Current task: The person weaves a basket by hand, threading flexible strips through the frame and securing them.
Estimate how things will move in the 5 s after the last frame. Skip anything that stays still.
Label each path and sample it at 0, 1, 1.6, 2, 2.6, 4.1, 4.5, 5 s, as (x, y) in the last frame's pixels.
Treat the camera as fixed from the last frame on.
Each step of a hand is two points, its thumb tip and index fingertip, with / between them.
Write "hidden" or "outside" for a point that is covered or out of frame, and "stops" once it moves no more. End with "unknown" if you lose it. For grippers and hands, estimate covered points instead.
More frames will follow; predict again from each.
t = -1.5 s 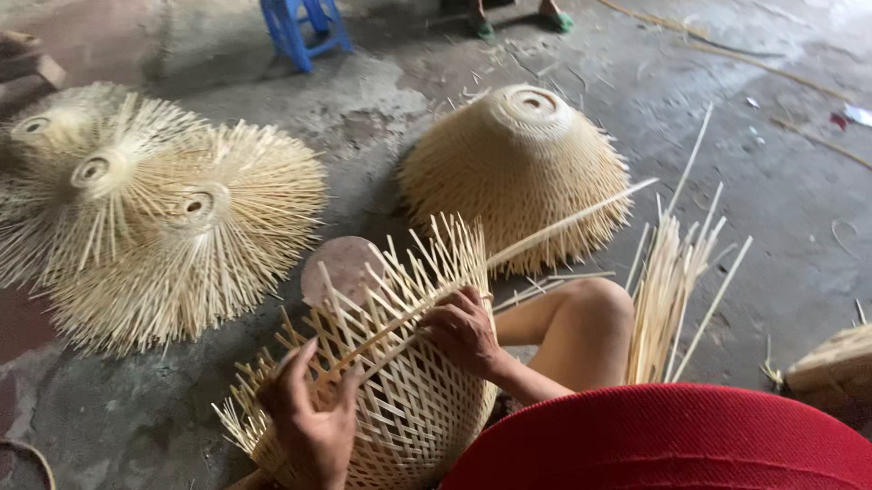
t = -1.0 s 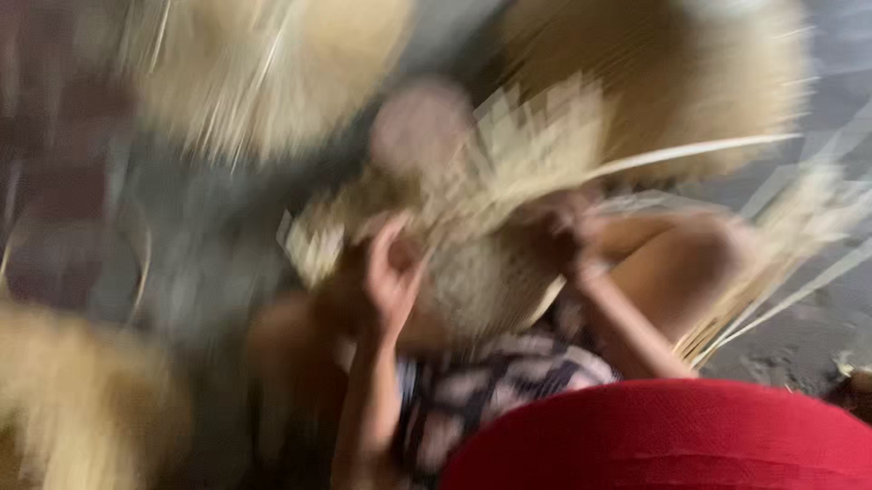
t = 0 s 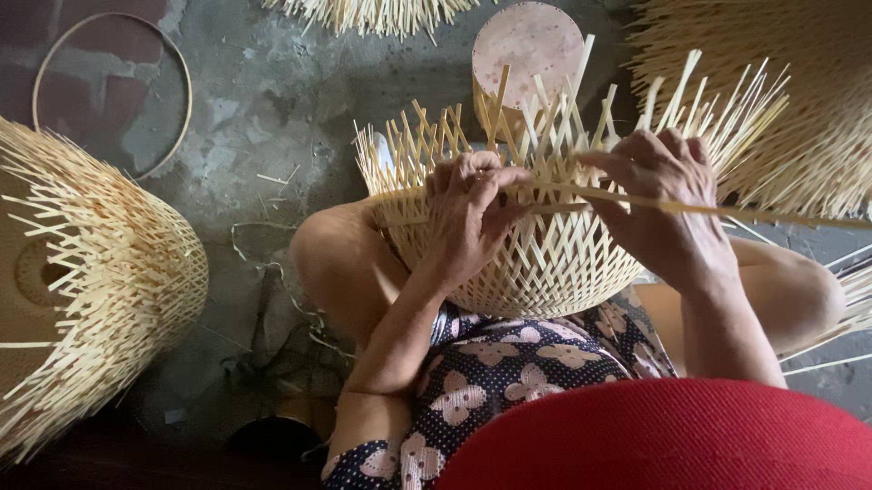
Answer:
partly woven bamboo basket: (545, 238) (538, 250) (547, 247) (530, 253) (550, 255) (527, 232) (533, 232) (525, 238)
long thin bamboo strip: (688, 208) (686, 216) (734, 223) (739, 167) (815, 220) (692, 151) (644, 161) (642, 159)
left hand: (535, 211)/(522, 176) (533, 213)/(517, 180) (540, 213)/(527, 176) (510, 219)/(501, 184) (505, 206)/(503, 167) (512, 182)/(502, 174) (520, 187)/(509, 171) (514, 195)/(507, 183)
right hand: (585, 188)/(583, 160) (565, 176)/(571, 163) (560, 188)/(564, 159) (518, 198)/(522, 170) (513, 198)/(506, 167) (601, 167)/(619, 168) (608, 166)/(623, 162) (516, 186)/(549, 140)

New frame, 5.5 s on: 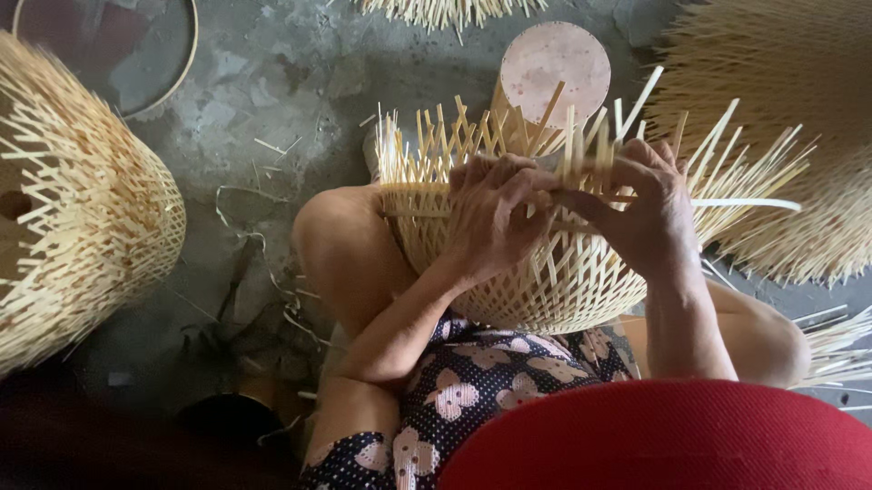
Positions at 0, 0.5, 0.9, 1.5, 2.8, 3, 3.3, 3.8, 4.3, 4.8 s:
partly woven bamboo basket: (552, 248) (536, 258) (546, 255) (553, 255) (549, 253) (545, 253) (548, 256) (549, 248) stops
long thin bamboo strip: (681, 201) (694, 219) (692, 124) (722, 235) (708, 252) (698, 144) (732, 133) (716, 190) (670, 194) (674, 198)
left hand: (551, 213)/(551, 188) (556, 203)/(548, 193) (553, 193)/(541, 189) (559, 213)/(555, 193) (553, 198)/(544, 186) (552, 195)/(542, 178) (547, 197)/(548, 181) (547, 199)/(546, 183) (550, 177)/(536, 172) (560, 172)/(543, 174)
right hand: (563, 199)/(590, 182) (564, 213)/(570, 210) (577, 189)/(596, 191) (586, 195)/(590, 182) (559, 205)/(575, 179) (562, 195)/(582, 183) (584, 178)/(560, 180) (628, 182)/(640, 186) (618, 195)/(623, 196) (607, 196)/(616, 200)

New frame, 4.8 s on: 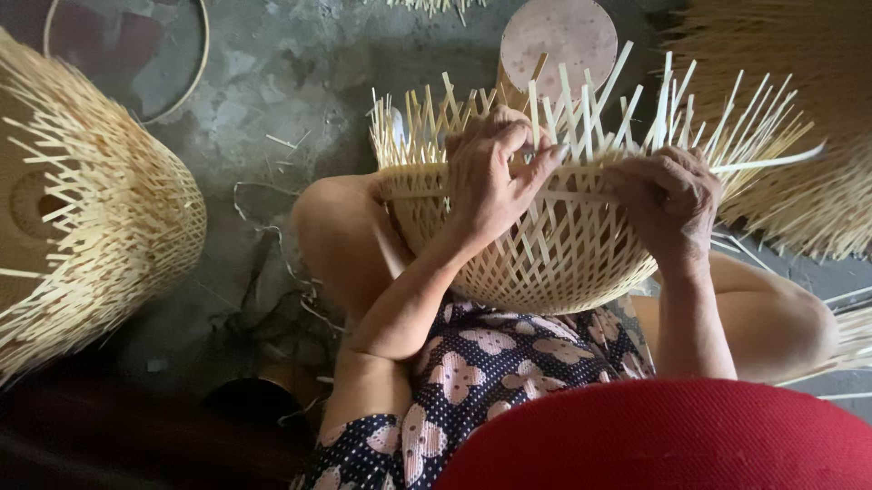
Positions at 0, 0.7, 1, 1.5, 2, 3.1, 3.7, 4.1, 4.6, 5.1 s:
partly woven bamboo basket: (548, 229) (547, 227) (549, 231) (550, 232) (552, 232) (569, 240) (576, 236) stops
long thin bamboo strip: (681, 170) (672, 172) (679, 174) (686, 173) (695, 174) (706, 189) (747, 200) (708, 207) (713, 199) (713, 216)
left hand: (555, 150)/(537, 153) (528, 134)/(517, 128) (558, 139)/(546, 125) (556, 146)/(542, 142) (576, 155)/(562, 143) (586, 211)/(594, 151) (596, 220)/(611, 168) (598, 217)/(608, 174) (597, 214)/(607, 159) (600, 219)/(612, 166)
right hand: (609, 172)/(619, 175) (622, 163)/(628, 173) (615, 162)/(622, 172) (610, 165)/(620, 170) (607, 165)/(617, 169) (663, 207)/(669, 213) (656, 185)/(665, 166) (619, 188)/(627, 178) (624, 186)/(627, 195) (635, 184)/(628, 179)

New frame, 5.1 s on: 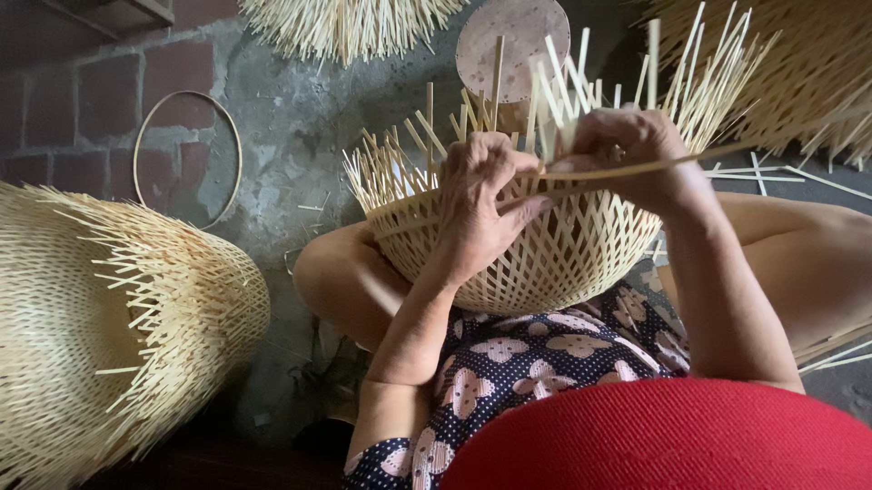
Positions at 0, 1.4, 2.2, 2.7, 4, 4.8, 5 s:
long thin bamboo strip: (661, 163) (640, 159) (672, 173) (679, 188) (652, 128) (669, 127) (664, 128)
left hand: (554, 201)/(530, 154) (559, 202)/(528, 153) (545, 189)/(528, 169) (539, 182)/(524, 171) (534, 157)/(520, 160) (493, 160)/(479, 151) (499, 166)/(483, 149)
right hand: (564, 161)/(560, 156) (559, 156)/(561, 149) (538, 179)/(549, 159) (538, 171)/(542, 152) (578, 153)/(584, 155) (574, 178)/(580, 167) (573, 174)/(580, 168)

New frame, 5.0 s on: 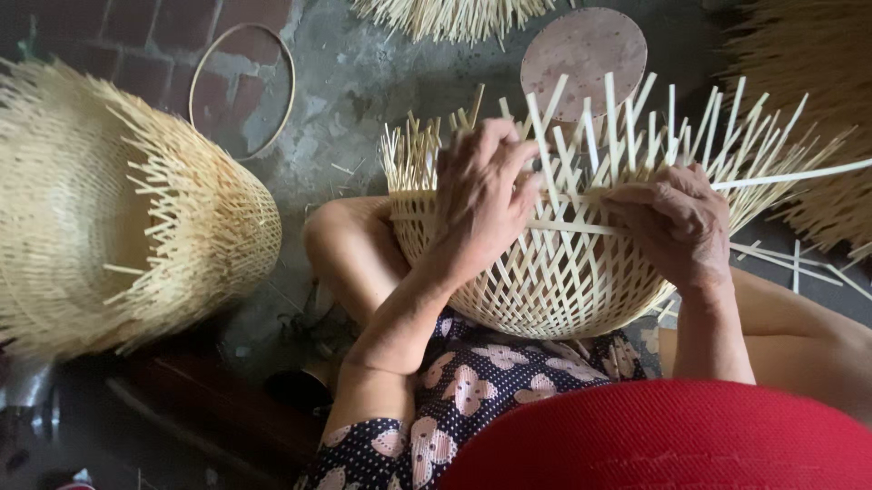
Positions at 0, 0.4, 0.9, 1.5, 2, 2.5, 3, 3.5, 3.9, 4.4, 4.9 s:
partly woven bamboo basket: (556, 248) (547, 248) (552, 246) (536, 243) (535, 246) (559, 250) (560, 260) stops
long thin bamboo strip: (715, 185) (709, 182) (715, 183) (679, 176) (678, 178) (721, 204) (748, 249) (760, 234) (760, 236) (757, 219) (748, 236)
left hand: (539, 176)/(528, 155) (550, 182)/(540, 176) (580, 176)/(562, 156) (514, 214)/(494, 212) (516, 193)/(495, 194) (571, 221)/(577, 186) (584, 222)/(588, 203) (591, 229)/(587, 186) (591, 227)/(596, 207) (595, 226)/(596, 201) (588, 230)/(585, 197)
right hand: (609, 205)/(617, 200) (612, 199)/(619, 199) (617, 197)/(621, 197) (614, 193)/(620, 196) (609, 198)/(619, 198) (663, 224)/(678, 230) (609, 221)/(625, 190) (673, 208)/(642, 205) (657, 201)/(630, 206) (646, 206)/(638, 201) (620, 210)/(620, 187)

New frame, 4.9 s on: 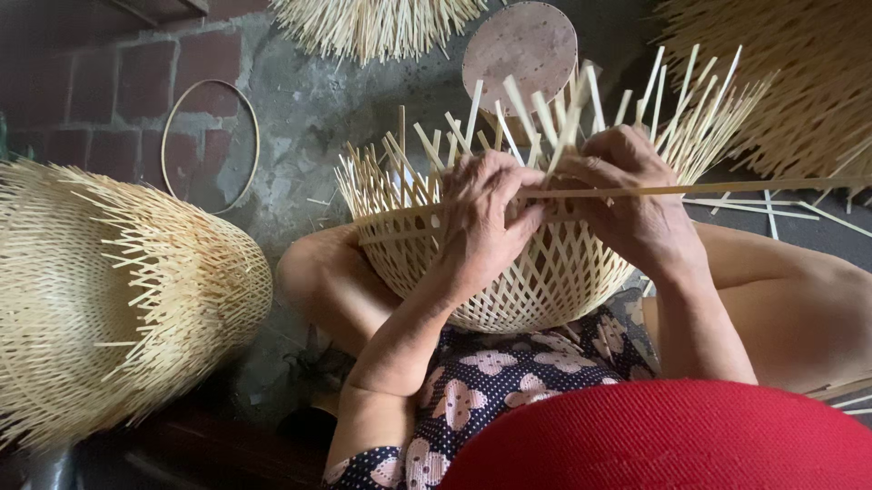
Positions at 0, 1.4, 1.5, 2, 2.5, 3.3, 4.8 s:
long thin bamboo strip: (695, 189) (709, 177) (653, 157) (714, 145) (679, 147) (691, 152) (706, 169)
left hand: (547, 214)/(534, 184) (540, 191)/(529, 186) (535, 190)/(529, 184) (546, 188)/(532, 179) (558, 185)/(535, 180) (552, 214)/(546, 168) (563, 207)/(557, 176)
right hand: (572, 189)/(565, 167) (577, 188)/(573, 187) (572, 187)/(576, 187) (588, 158)/(605, 162) (583, 176)/(593, 175) (632, 186)/(657, 184) (626, 188)/(610, 183)

